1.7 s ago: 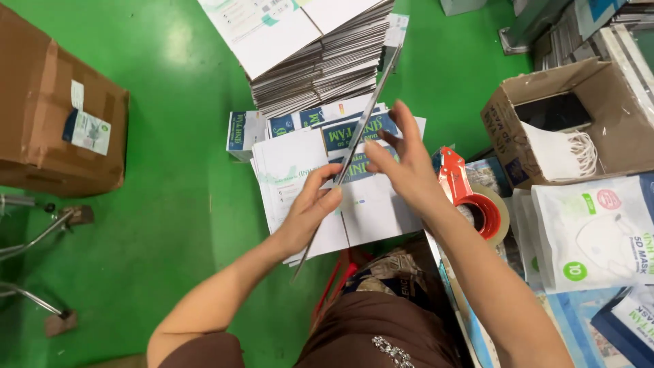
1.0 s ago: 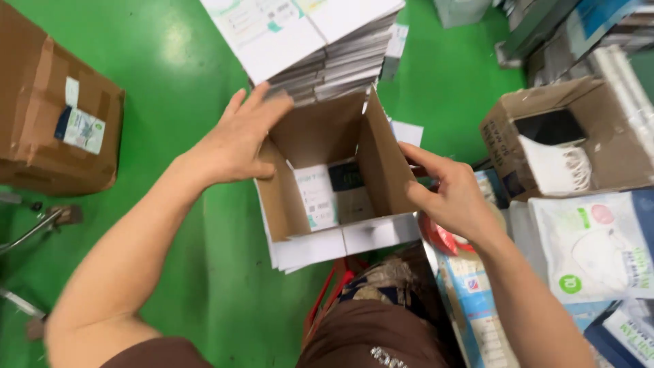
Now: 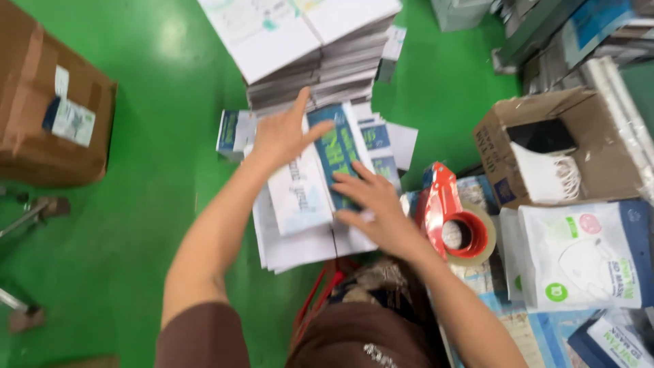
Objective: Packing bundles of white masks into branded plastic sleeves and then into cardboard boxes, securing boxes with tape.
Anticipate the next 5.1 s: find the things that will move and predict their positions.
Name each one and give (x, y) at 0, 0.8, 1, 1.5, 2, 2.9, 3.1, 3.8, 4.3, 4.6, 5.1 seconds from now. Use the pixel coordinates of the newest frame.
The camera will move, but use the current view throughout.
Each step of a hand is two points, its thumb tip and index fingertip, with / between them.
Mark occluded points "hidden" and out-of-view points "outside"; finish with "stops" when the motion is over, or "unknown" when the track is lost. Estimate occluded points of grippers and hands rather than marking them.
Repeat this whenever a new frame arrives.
white printed cardboard box: (315, 169) (333, 191) (329, 188) (329, 191) (324, 178) (335, 179) (322, 173) (288, 212) (394, 194) (408, 200) hidden
red tape dispenser: (452, 218) (376, 175) (364, 178) (370, 181) (338, 163) (418, 242) (435, 229) (443, 222) stops
left hand: (326, 125)/(306, 96) (325, 128)/(303, 140) (316, 124)/(309, 120) (325, 108)/(333, 115) (296, 131)/(294, 122) (300, 160)/(291, 159) (297, 151)/(288, 158) (208, 195)/(221, 185) (225, 173)/(219, 158) (371, 265)/(376, 260) outside
right hand: (345, 217)/(346, 186) (425, 188)/(426, 159) (393, 198)/(402, 169) (403, 209)/(412, 172) (357, 163)/(371, 136) (388, 264)/(405, 234) (434, 241)/(454, 218) (370, 238)/(388, 202) (415, 311)/(407, 280) outside outside

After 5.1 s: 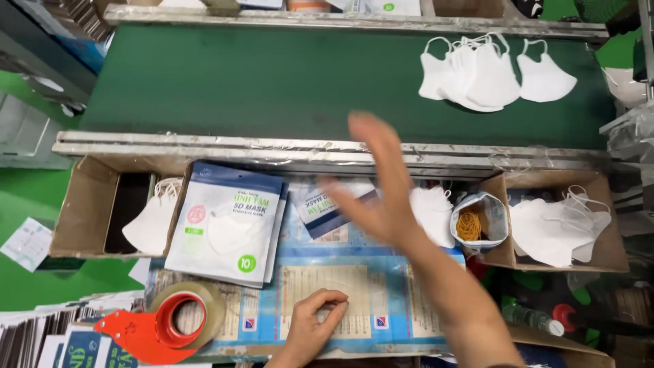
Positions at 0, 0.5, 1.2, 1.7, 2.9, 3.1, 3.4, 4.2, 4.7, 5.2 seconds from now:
bundle of white masks: (470, 74) (460, 54) (342, 279) (340, 291) (382, 287) (405, 241) (398, 247) (389, 264) (394, 301) hidden
branded plastic mask sleeve: (332, 208) (332, 208) (332, 208) (332, 208) (332, 208) (330, 206) (330, 207) (344, 212) (357, 268) (397, 320)
left hand: (343, 307)/(342, 300) (314, 307)/(312, 297) (334, 287)/(337, 259) (343, 312)/(343, 287) (341, 274)/(347, 259) (332, 224)/(334, 213) (339, 225)/(335, 221) (360, 247)/(359, 245) (386, 310)/(380, 291) (396, 323)/(394, 308)
right hand: (335, 197)/(359, 136) (437, 74)/(447, 47) (356, 293)/(357, 258) (359, 315)/(368, 275) (363, 291)/(361, 267) (382, 252)/(372, 246) (370, 258)/(364, 247) (367, 270)/(357, 256) (378, 303)/(376, 277) (410, 323)/(410, 305)

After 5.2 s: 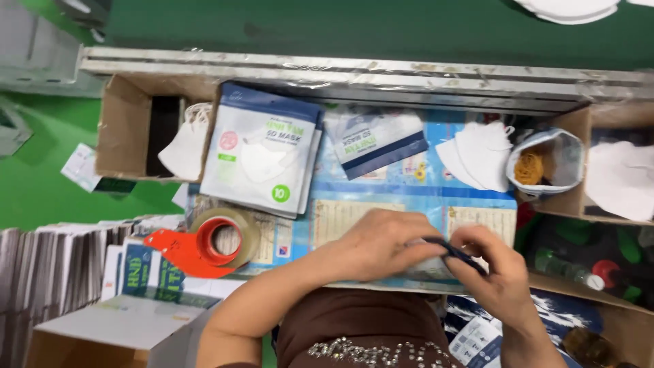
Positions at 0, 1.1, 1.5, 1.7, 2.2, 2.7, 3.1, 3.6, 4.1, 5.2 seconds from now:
stack of filled mask sleeves: (262, 148) (269, 158) (280, 170) (380, 249) (333, 191) outside outside hidden hidden outside
branded plastic mask sleeve: (441, 256) (271, 154) hidden hidden hidden hidden hidden hidden hidden hidden
bundle of white masks: (567, 10) (567, 10) (567, 10) (567, 10) (567, 10) (567, 10) (567, 10) (567, 10) outside (464, 225)
left hand: (440, 259)/(439, 243) (251, 140)/(234, 131) (260, 167)/(208, 134) (336, 283)/(297, 187) (304, 209)/(320, 190) outside outside unknown
right hand: (454, 260)/(457, 242) (300, 160)/(300, 151) (299, 200)/(309, 168) (381, 271)/(407, 210) (424, 244)/(396, 190) (385, 204)/(378, 188) (393, 198)/(388, 186) (378, 92)/(400, 28) outside (439, 252)/(433, 219)

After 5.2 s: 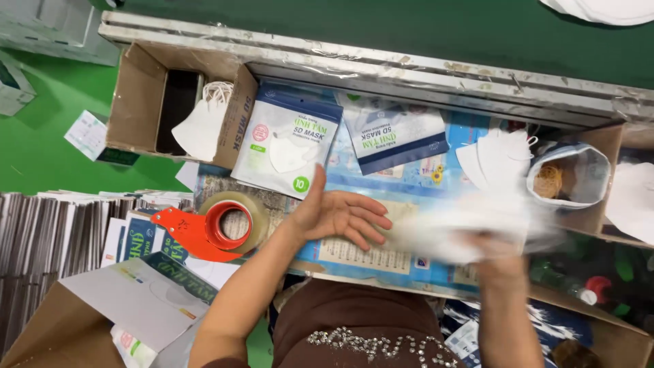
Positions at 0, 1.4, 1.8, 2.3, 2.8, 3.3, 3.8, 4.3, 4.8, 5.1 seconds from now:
bundle of white masks: (470, 230) (493, 193) (480, 185) (496, 219) hidden hidden hidden hidden hidden hidden
branded plastic mask sleeve: (394, 135) (404, 129) (399, 140) (416, 161) (427, 223) (448, 262) (426, 230) (280, 130) (299, 140) (290, 143)
left hand: (338, 196)/(389, 211) (410, 156)/(411, 151) (416, 187)/(422, 175) (440, 215)/(438, 208) (467, 279)/(465, 254) (467, 260)/(465, 251) (432, 203)/(427, 195) (279, 93)/(263, 85) (306, 102)/(301, 87) (341, 155)/(338, 140)
right hand: (440, 254)/(439, 220) (445, 200)/(444, 188) (433, 191)/(436, 175) (443, 220)/(441, 204) (448, 254)/(452, 229) (465, 259)/(469, 257) (456, 254)/(461, 258) (414, 139)/(418, 122) (509, 5)/outside outside

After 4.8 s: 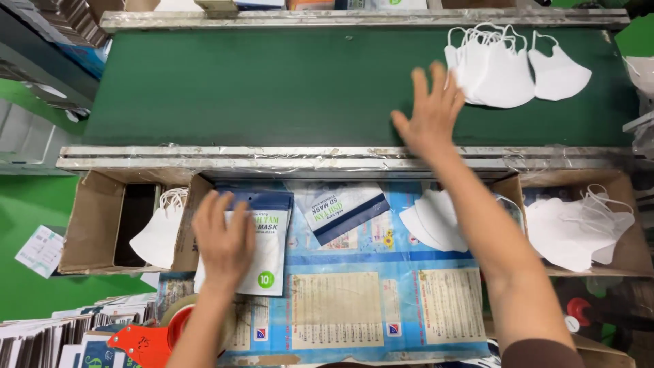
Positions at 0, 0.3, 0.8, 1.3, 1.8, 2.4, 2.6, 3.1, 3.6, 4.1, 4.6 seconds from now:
bundle of white masks: (490, 70) (478, 60) (363, 261) (396, 307) (374, 335) (425, 250) (422, 251) (423, 255) (417, 277) (389, 286) hidden
branded plastic mask sleeve: (343, 211) (343, 211) (343, 211) (343, 211) (343, 211) (342, 211) (344, 210) (338, 220) (351, 248) (341, 302) (385, 333)
left hand: (249, 214)/(242, 204) (285, 258)/(280, 246) (350, 265)/(350, 248) (310, 299)/(358, 287) (369, 336)/(376, 314) (351, 236)/(348, 231) (357, 228)/(354, 223) (359, 260)/(359, 258) (371, 267)/(370, 256) (414, 329)/(413, 310) (411, 342)/(403, 338)
right hand: (399, 115)/(422, 70) (449, 89)/(471, 58) (383, 294)/(376, 240) (405, 326)/(406, 279) (379, 318)/(378, 280) (399, 261)/(392, 248) (394, 262)/(387, 251) (394, 267)/(394, 251) (391, 281)/(388, 267) (397, 312)/(394, 290) (381, 307)/(373, 301)

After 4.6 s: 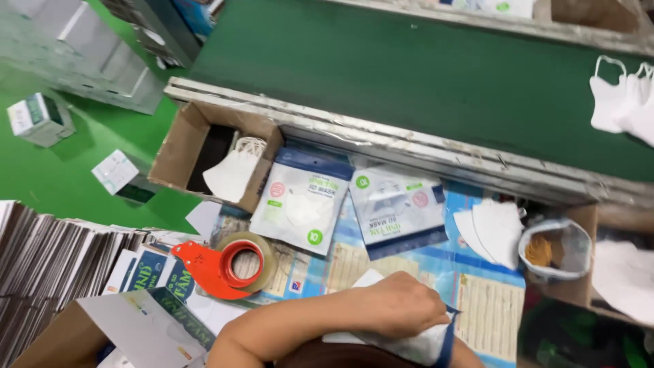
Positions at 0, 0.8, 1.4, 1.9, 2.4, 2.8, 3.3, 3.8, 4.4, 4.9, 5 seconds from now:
branded plastic mask sleeve: (404, 327) (419, 321) (426, 313) (389, 284) (301, 197) stops
bundle of white masks: (625, 100) (625, 100) (625, 100) (625, 100) (567, 76) (497, 76) (404, 272) (408, 273) (402, 336) (469, 279) (476, 281)
left hand: (444, 321)/(435, 319) (446, 323)/(437, 310) (427, 288)/(429, 273) (373, 268)/(359, 231) (293, 181)/(286, 162) (351, 190)/(331, 143) (394, 292)/(403, 243) (386, 315)/(402, 286) (389, 333)/(404, 313) (399, 255)/(405, 246) (400, 254)/(402, 250)
right hand: (401, 308)/(394, 300) (450, 325)/(454, 309) (458, 335)/(462, 318) (433, 291)/(429, 291) (483, 100)/(537, 47) (508, 118)/(504, 103) (404, 304)/(421, 261) (409, 311)/(423, 283) (405, 324)/(411, 295) (451, 282)/(439, 273) (446, 282)/(435, 273)

